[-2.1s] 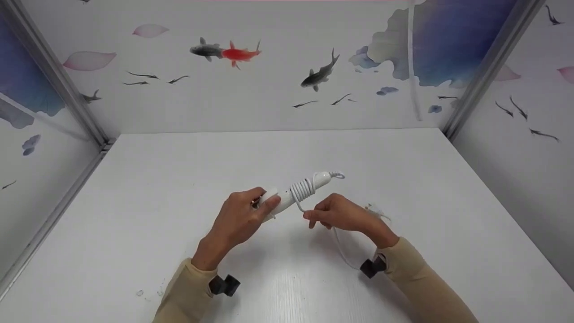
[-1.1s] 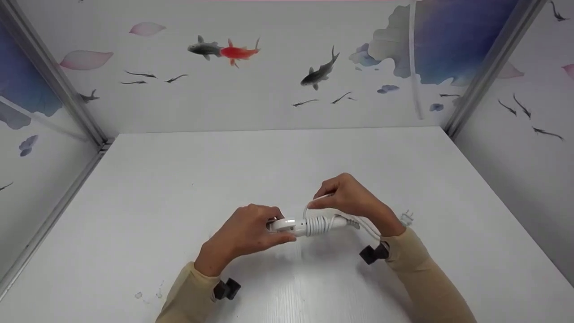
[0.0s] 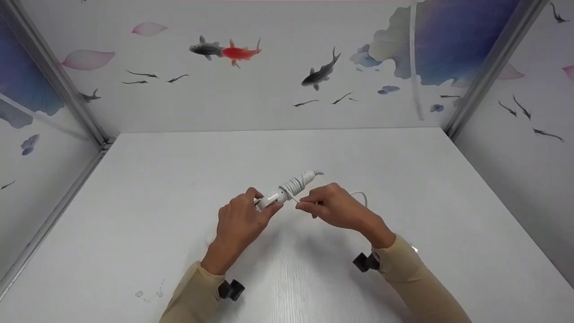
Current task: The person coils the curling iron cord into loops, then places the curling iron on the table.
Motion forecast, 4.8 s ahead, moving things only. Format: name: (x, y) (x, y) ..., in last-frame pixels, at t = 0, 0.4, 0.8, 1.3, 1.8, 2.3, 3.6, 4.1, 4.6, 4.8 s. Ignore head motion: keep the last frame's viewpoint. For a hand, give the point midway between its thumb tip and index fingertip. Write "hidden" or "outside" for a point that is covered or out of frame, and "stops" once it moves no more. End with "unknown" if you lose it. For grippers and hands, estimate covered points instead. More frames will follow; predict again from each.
white curling iron with cord: (287, 190) (284, 184) (291, 186) (300, 198) (306, 215) (311, 225) (291, 198) (284, 192) (287, 190) (289, 189)
left hand: (276, 204) (276, 198) (279, 201) (286, 211) (291, 224) (297, 232) (278, 210) (274, 203) stops
right hand: (304, 212) (304, 214) (309, 214) (323, 209) (321, 189) (315, 171) (323, 203) (320, 221) (316, 219) (313, 217)

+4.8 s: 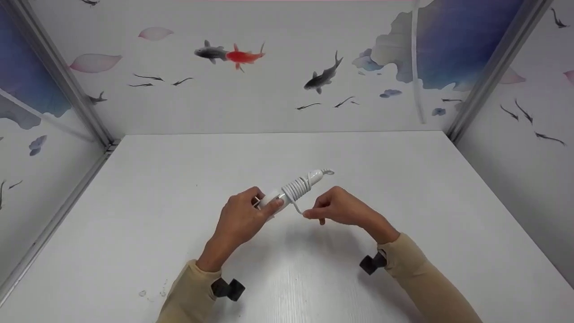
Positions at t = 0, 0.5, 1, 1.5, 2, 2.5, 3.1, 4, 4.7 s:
white curling iron with cord: (291, 191) (294, 191) (299, 199) (303, 206) (309, 218) (306, 216) (295, 205) (292, 196) (295, 198)
left hand: (279, 205) (282, 206) (285, 212) (288, 217) (294, 227) (291, 223) (283, 212) stops
right hand: (315, 218) (307, 205) (308, 200) (318, 196) (314, 193) (303, 189) (303, 203) (306, 231) (300, 227)

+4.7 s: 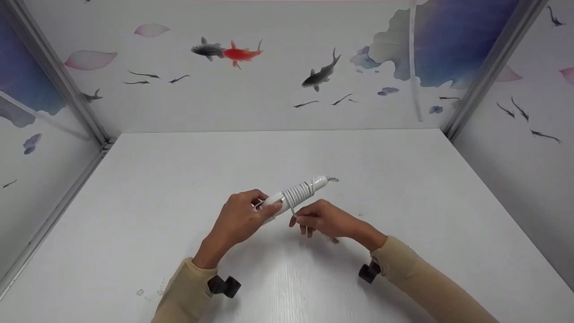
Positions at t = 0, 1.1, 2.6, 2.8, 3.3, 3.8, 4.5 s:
white curling iron with cord: (293, 196) (309, 234) (297, 205) (296, 205) (296, 205) (290, 212) (287, 213)
left hand: (279, 206) (294, 237) (285, 216) (284, 216) (286, 220) (275, 222) (269, 221)
right hand: (298, 225) (312, 222) (300, 215) (300, 217) (293, 218) (290, 223) (289, 225)

